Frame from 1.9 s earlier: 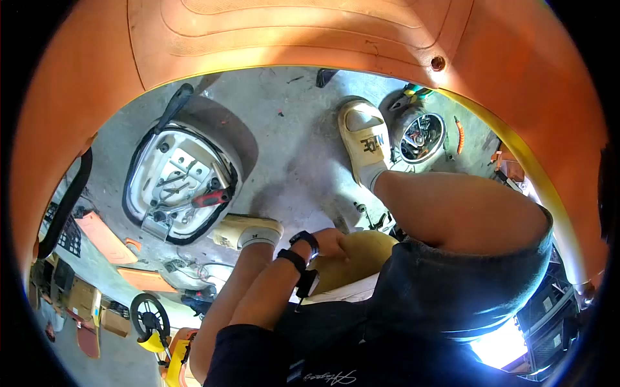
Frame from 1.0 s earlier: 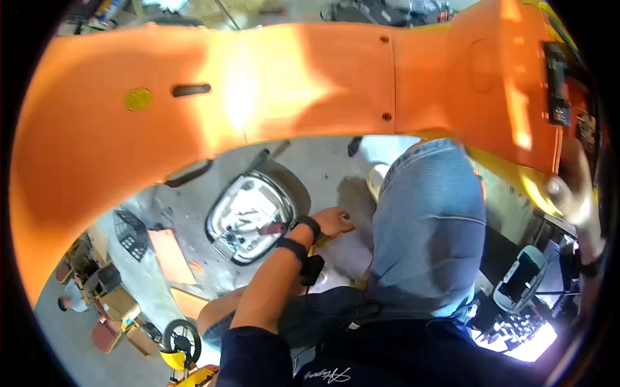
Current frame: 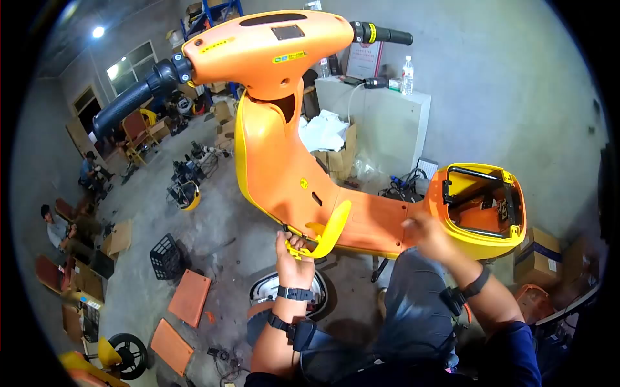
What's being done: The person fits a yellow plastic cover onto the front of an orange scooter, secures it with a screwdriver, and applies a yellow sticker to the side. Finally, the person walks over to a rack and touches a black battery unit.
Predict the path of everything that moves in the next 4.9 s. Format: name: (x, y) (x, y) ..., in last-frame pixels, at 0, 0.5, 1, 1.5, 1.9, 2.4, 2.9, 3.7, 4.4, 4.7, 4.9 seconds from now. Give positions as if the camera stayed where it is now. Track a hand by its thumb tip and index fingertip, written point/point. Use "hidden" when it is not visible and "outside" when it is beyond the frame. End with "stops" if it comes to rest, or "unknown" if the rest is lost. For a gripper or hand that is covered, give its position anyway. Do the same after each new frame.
yellow plastic cover: (327, 233) (291, 231) (292, 211) (306, 120) (292, 114) (294, 115) (291, 112) stops
left hand: (277, 230)/(287, 236) (254, 245)/(262, 247) (231, 259)/(231, 256) (247, 253)/(242, 248) (254, 251)/(252, 248) (262, 251)/(259, 247) (267, 251)/(266, 247) (252, 251)/(252, 248) (262, 110)/(251, 108) stops
right hand: (406, 223)/(408, 223) (314, 232)/(282, 230) (304, 226)/(301, 186) (295, 138)/(330, 99) (280, 126)/(313, 92) (281, 125)/(316, 94) (278, 122)/(316, 88) (280, 122)/(312, 87) stops

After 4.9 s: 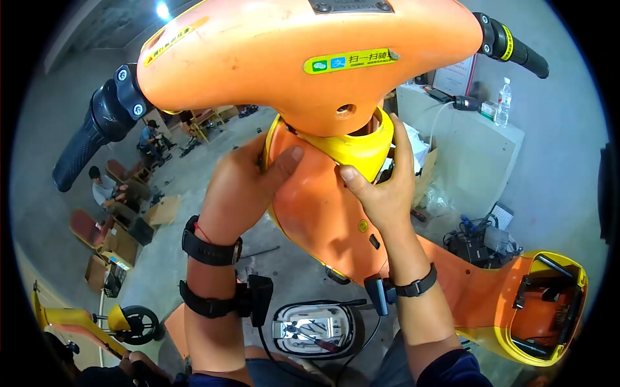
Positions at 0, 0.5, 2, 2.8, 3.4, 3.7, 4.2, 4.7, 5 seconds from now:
yellow plastic cover: (362, 151) (355, 154) (352, 151) (344, 145) (339, 148) stops
short black screwdriver: hidden hidden hidden hidden hidden (209, 174) (211, 151) (213, 133) (228, 155)
left hand: (298, 150)/(290, 137) (297, 153)/(286, 132) (298, 151)/(289, 137) (297, 151)/(279, 139) (356, 278)/(332, 234) (229, 190)/(244, 184) (229, 124)/(248, 146) (222, 137)/(243, 152) (218, 140)/(241, 149)
right hand: (338, 167)/(394, 114) (345, 176)/(385, 116) (353, 161)/(386, 108) (348, 161)/(384, 108) (364, 227)/(345, 195) (433, 169)/(419, 140) (404, 95)/(415, 89) (430, 156)/(425, 150) (426, 155)/(423, 147)

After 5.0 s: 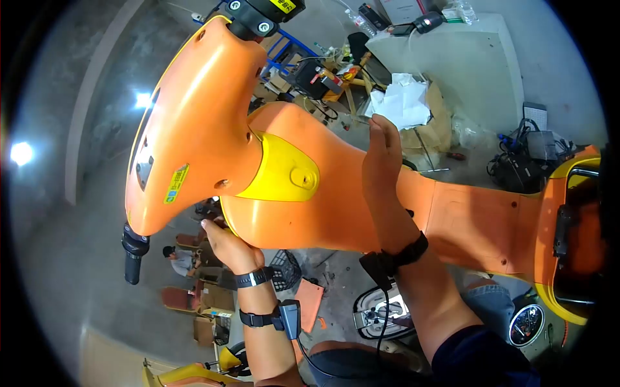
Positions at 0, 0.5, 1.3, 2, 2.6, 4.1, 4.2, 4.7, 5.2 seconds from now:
yellow plastic cover: (284, 173) (266, 169) (280, 174) stops
small yellow plastic hook: hidden hidden hidden (309, 299) hidden (331, 292) (334, 292) (338, 295) (335, 304)
short black screwdriver: (215, 223) (209, 223) (210, 224) (293, 285) (354, 291) (347, 295) (349, 294) (354, 280) (346, 283)
left hand: (203, 218)/(221, 214) (203, 217)/(221, 208) (207, 221)/(228, 217) (286, 280)/(302, 280) (351, 290)/(368, 298) (327, 291)/(321, 284) (330, 291)/(324, 284) (332, 293)/(329, 286) (325, 299)/(327, 291)
right hand: (374, 124)/(373, 115) (280, 177)/(297, 134) (280, 161)/(295, 118) (346, 287)/(349, 277) (359, 311)/(349, 279) (345, 301)/(337, 288) (347, 300)/(341, 288) (342, 288)/(345, 281) (339, 296)/(338, 280)

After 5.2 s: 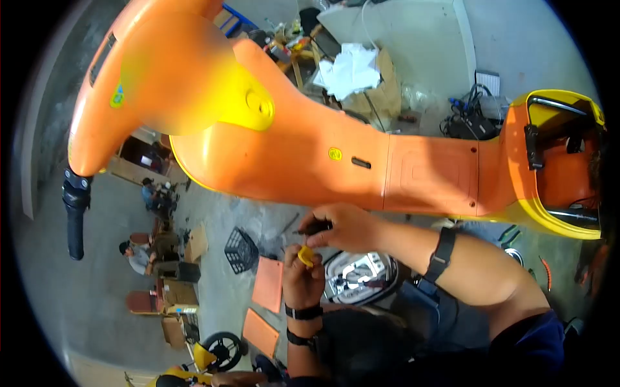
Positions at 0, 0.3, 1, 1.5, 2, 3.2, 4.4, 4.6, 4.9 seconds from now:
small yellow plastic hook: (305, 256) (312, 249) (312, 249) (269, 254) (247, 278) (278, 280) (323, 286) (326, 284) (331, 285)
short black screwdriver: (315, 227) (320, 220) (329, 218) (334, 236) hidden (299, 249) (342, 257) stops
left hand: (293, 253)/(294, 243) (287, 250)/(297, 239) (294, 249)/(307, 238) (254, 257)/(261, 249) (236, 279)/(240, 272) (272, 277)/(271, 268) (310, 278)/(320, 268) (313, 276)/(323, 266) (320, 279)/(327, 268)
right hand: (310, 242)/(305, 226) (316, 234)/(307, 219) (321, 227)/(312, 216) (329, 241)/(335, 233) (347, 264)/(349, 257) (295, 259)/(294, 253) (345, 266)/(339, 251) (348, 266)/(341, 252) (350, 268)/(345, 252)

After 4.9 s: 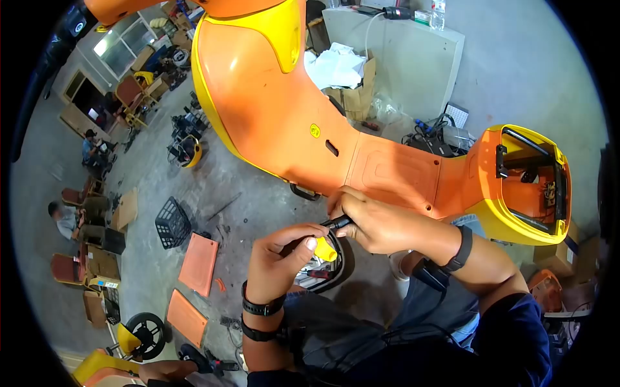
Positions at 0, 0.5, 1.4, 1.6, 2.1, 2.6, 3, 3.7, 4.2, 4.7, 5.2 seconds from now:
small yellow plastic hook: (325, 250) (330, 254) (276, 222) (269, 162) (271, 92) (281, 81) (318, 64) (289, 56) stops
short black screwdriver: (337, 223) (341, 229) (346, 181) (343, 108) (322, 83) (321, 78) (339, 74) (327, 61) (321, 59) (326, 55) (316, 61)
left hand: (313, 241)/(320, 230) (323, 243)/(329, 234) (263, 216)/(274, 207) (242, 160)/(256, 147) (265, 93)/(281, 72) (276, 81)/(291, 64) (305, 65)/(327, 58) (288, 66)/(305, 54) (284, 64)/(303, 55) (276, 69)/(296, 56) (284, 67)/(300, 53)
right hand: (339, 235)/(337, 216) (336, 241)/(333, 222) (339, 191)/(338, 176) (335, 119)/(336, 110) (326, 93)/(319, 64) (330, 87)/(323, 67) (341, 77)/(335, 70) (333, 68)/(326, 59) (319, 58)/(315, 55) (328, 56)/(328, 52) (321, 61)/(324, 60)

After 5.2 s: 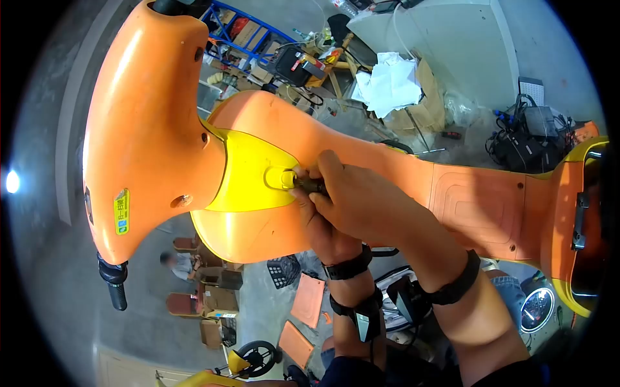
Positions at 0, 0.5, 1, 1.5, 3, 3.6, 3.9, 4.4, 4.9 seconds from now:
right hand: (312, 185)/(321, 173) (303, 190)/(316, 170) (316, 182)/(322, 174) (317, 170)/(318, 171) (312, 177)/(322, 171) (328, 187)/(316, 169) (319, 178)/(314, 172) (316, 188)/(315, 172) (311, 180)/(316, 170)

